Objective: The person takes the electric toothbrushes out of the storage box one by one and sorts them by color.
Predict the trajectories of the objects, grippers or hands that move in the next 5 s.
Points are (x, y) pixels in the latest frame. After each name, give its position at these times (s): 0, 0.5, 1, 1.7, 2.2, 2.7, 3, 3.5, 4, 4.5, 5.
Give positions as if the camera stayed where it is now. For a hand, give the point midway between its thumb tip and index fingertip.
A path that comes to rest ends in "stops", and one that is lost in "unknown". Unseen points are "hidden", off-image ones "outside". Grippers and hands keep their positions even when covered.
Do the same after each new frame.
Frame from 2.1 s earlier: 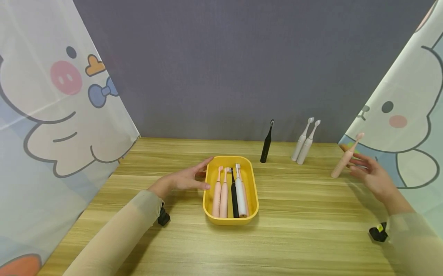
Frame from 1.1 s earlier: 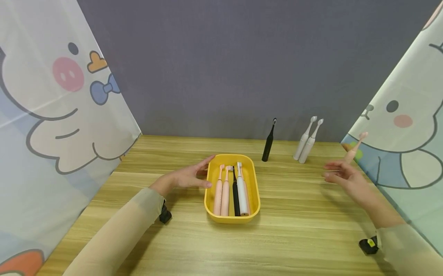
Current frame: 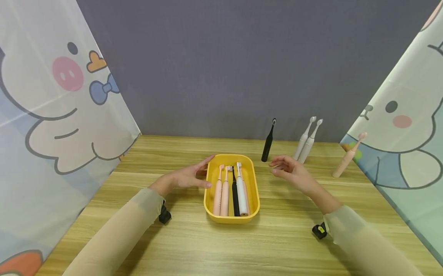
right hand: (274, 168) (258, 163) (240, 161) (223, 169) (221, 178) (221, 182) (221, 184) (221, 184) (220, 181) (219, 177) (221, 172)

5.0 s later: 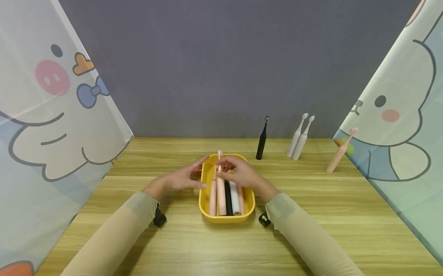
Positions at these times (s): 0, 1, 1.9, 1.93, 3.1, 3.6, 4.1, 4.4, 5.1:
pink electric toothbrush: (221, 186) (223, 175) (221, 177) (221, 177) (218, 178) (220, 172) (237, 158) (254, 154) (288, 158)
right hand: (215, 172) (222, 162) (217, 172) (217, 173) (215, 178) (218, 172) (237, 158) (253, 154) (289, 158)

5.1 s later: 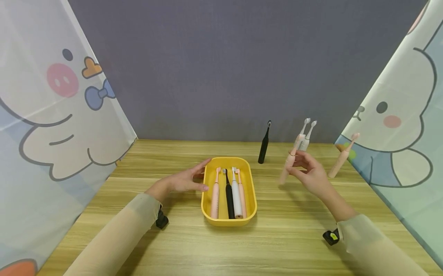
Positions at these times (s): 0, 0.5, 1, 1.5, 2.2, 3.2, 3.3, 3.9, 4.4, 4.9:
pink electric toothbrush: (290, 162) (311, 165) (329, 168) (346, 167) (351, 164) stops
right hand: (292, 162) (314, 166) (334, 170) (352, 166) (358, 163) (358, 162) (358, 162) (363, 168) (341, 173) (313, 167)

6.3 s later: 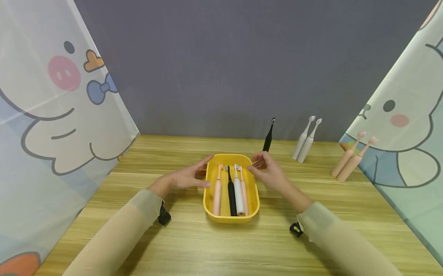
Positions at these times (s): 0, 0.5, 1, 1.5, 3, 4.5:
right hand: (251, 164) (236, 168) (227, 172) (225, 181) (223, 187) (222, 176)

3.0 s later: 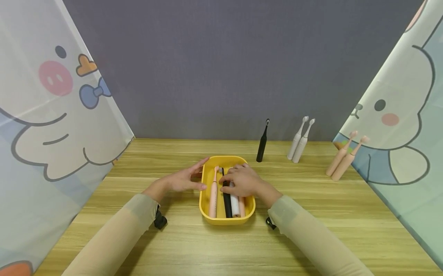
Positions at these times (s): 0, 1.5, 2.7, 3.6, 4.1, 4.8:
black electric toothbrush: (226, 194) (224, 187) (226, 170) (226, 172) (226, 174) (229, 166)
right hand: (219, 189) (217, 177) (222, 165) (224, 168) (224, 175) (228, 166)

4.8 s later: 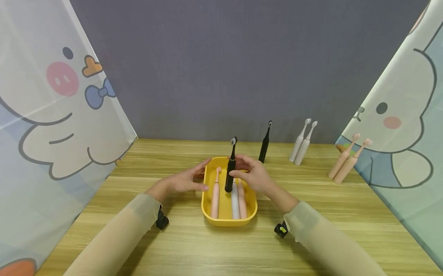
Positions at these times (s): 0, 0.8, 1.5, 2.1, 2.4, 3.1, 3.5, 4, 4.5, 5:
black electric toothbrush: (231, 167) (260, 150) (278, 153) (278, 149) (277, 147) (273, 145) stops
right hand: (230, 167) (259, 149) (280, 153) (281, 148) (280, 146) (277, 144) stops

